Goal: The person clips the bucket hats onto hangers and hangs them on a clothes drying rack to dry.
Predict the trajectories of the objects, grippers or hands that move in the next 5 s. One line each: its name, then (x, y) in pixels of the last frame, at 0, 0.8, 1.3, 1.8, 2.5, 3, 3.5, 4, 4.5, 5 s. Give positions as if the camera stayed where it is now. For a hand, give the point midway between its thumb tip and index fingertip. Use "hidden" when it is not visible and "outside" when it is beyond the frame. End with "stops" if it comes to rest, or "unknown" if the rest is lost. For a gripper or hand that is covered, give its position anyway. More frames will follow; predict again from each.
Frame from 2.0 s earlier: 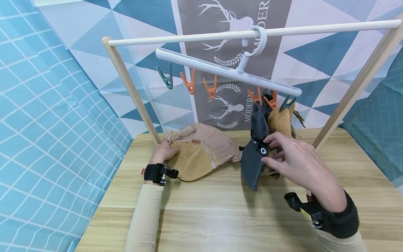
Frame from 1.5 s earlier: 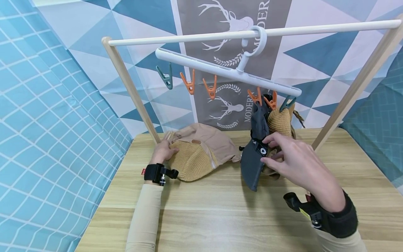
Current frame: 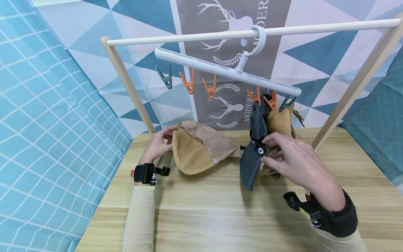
straw bucket hat with beige fabric brim: (200, 147) (206, 147) (204, 145) (195, 143) (191, 151) (199, 148) (206, 143) (214, 142) (219, 148) (225, 164)
left hand: (173, 136) (180, 145) (177, 139) (166, 124) (162, 124) (157, 127) (162, 130) (167, 126) (185, 127) (210, 153)
right hand: (258, 152) (258, 154) (258, 154) (258, 154) (259, 148) (241, 153) (235, 160) (251, 151) (249, 155) (245, 163)

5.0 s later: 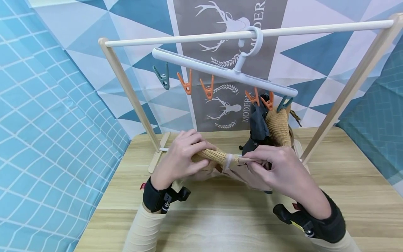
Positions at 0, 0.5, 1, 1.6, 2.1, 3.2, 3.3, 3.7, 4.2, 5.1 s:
straw bucket hat with beige fabric brim: (224, 165) (221, 164) (219, 149) (221, 151) (221, 161) (211, 152) (212, 152) (219, 147) (227, 154) (206, 132)
left hand: (208, 154) (206, 152) (190, 135) (191, 137) (207, 148) (172, 130) (173, 130) (168, 118) (197, 138) (155, 121)
right hand: (243, 163) (242, 161) (251, 154) (256, 156) (245, 159) (246, 160) (248, 158) (252, 152) (252, 151) (244, 143)

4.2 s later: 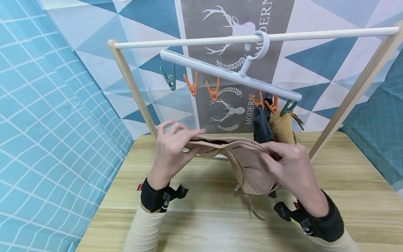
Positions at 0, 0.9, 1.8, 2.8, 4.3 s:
straw bucket hat with beige fabric brim: (232, 155) (211, 133) (232, 138) (224, 139) (241, 138)
left hand: (202, 138) (161, 121) (175, 129) (168, 126) (185, 144)
right hand: (256, 152) (249, 145) (280, 133) (257, 155) (280, 135)

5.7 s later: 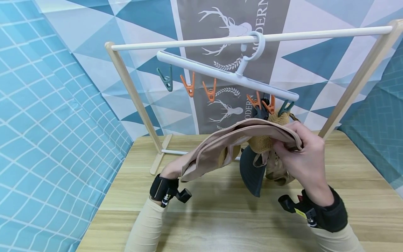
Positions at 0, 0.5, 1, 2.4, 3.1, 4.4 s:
straw bucket hat with beige fabric brim: (238, 142) (234, 144) (230, 153) (225, 151) (225, 155) (239, 161)
right hand: (274, 137) (271, 142) (272, 156) (283, 174) (268, 147) (266, 149)

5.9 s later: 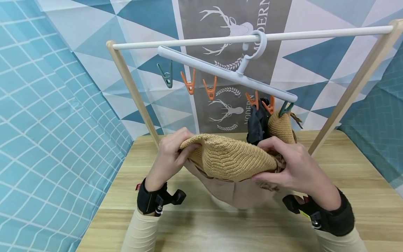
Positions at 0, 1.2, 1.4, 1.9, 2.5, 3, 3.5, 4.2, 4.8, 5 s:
straw bucket hat with beige fabric brim: (232, 168) (227, 167) (226, 165) (224, 161) (228, 160) (229, 161) (225, 159) (230, 158) (231, 154) (229, 154)
left hand: (197, 144) (190, 137) (189, 135) (186, 131) (182, 130) (178, 128) (179, 128) (182, 131) (186, 134) (180, 133)
right hand: (252, 165) (248, 172) (247, 171) (238, 167) (250, 157) (261, 155) (249, 152) (264, 140) stops

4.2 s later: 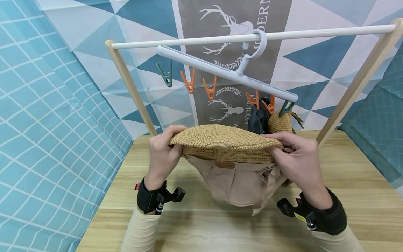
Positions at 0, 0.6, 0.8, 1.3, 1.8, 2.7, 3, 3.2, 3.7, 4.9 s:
straw bucket hat with beige fabric brim: (230, 158) (231, 154) (229, 154) (211, 159) (189, 148) (183, 136) (188, 138) (187, 137) (190, 138) (191, 138)
left hand: (181, 131) (186, 134) (180, 133) (160, 126) (136, 120) (140, 118) (148, 121) (152, 122) (156, 121) (158, 122)
right hand: (264, 140) (269, 138) (267, 138) (254, 143) (265, 138) (269, 137) (274, 134) (280, 128) (297, 108) (289, 97)

